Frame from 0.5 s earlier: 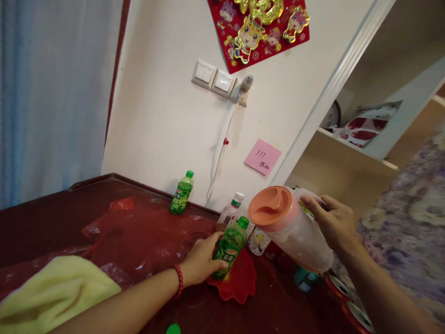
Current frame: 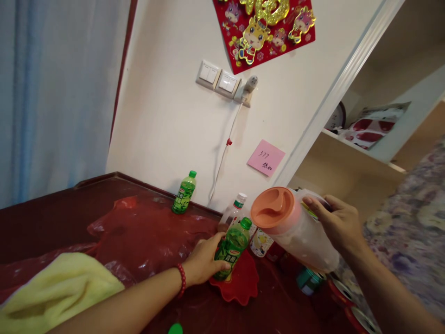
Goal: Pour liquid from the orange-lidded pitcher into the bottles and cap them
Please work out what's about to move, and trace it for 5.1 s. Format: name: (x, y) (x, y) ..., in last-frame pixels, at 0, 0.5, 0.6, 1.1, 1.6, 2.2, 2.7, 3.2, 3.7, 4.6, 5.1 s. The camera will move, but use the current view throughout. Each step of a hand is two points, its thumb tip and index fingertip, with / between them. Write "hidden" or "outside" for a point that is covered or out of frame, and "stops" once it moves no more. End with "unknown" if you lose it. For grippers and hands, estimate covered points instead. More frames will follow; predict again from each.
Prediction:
orange-lidded clear pitcher: (295, 228) (296, 226) (295, 226) (296, 224) (296, 222) (296, 221) stops
right hand: (304, 198)/(319, 215) (302, 196)/(315, 211) (301, 196)/(315, 209) (299, 195)/(316, 209) (300, 193)/(315, 207) (300, 192)/(315, 204) (297, 192)/(314, 205) (297, 191)/(315, 205) (298, 191)/(316, 204) (301, 191)/(323, 204) (301, 189)/(322, 204)

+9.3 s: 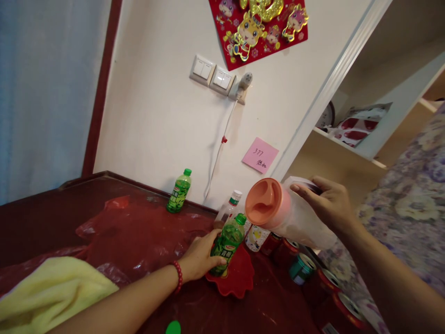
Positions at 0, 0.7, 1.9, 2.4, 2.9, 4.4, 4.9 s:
orange-lidded clear pitcher: (291, 212) (291, 213) (291, 212) (290, 212) (290, 212) (294, 253) (298, 276)
left hand: (223, 261)/(224, 233) (222, 261)/(224, 233) (223, 261)/(225, 233) (223, 261)/(226, 233) (223, 260)/(225, 233) (225, 255)/(227, 231) (229, 251)/(226, 229)
right hand: (291, 185)/(313, 199) (292, 186)/(315, 199) (292, 185)/(315, 199) (291, 186)/(314, 199) (291, 186)/(314, 200) (333, 236)/(329, 256) (346, 268)/(338, 288)

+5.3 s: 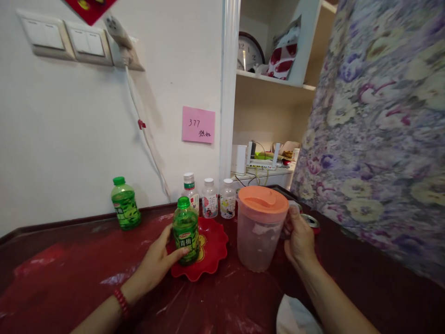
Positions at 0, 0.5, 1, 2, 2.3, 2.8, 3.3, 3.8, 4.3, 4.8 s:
green bottle cap: outside outside outside outside (160, 304) (183, 206) stops
left hand: (189, 244)/(184, 222) (189, 246)/(185, 223) (188, 250)/(184, 224) (187, 258)/(183, 229) stops
right hand: (292, 207)/(291, 222) (294, 211)/(291, 216) (306, 218)/(320, 211) outside outside (178, 209)/(173, 206) (176, 207)/(172, 206) (176, 206)/(173, 204) (178, 206)/(175, 204) (172, 204)/(184, 207)

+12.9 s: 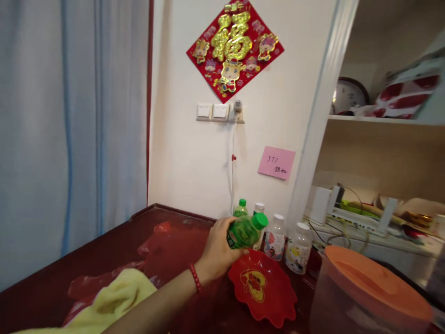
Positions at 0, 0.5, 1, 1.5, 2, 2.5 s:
green plastic bottle: (245, 233) (256, 248) (255, 254) (252, 253) (244, 242) (232, 227)
green bottle cap: (260, 221) (277, 247) (279, 260) (276, 258) (276, 257) hidden
left hand: (247, 251)/(240, 221) (245, 262)/(246, 234) (237, 263)/(249, 240) (230, 259)/(248, 238) (231, 251)/(241, 230) (234, 243)/(230, 217)

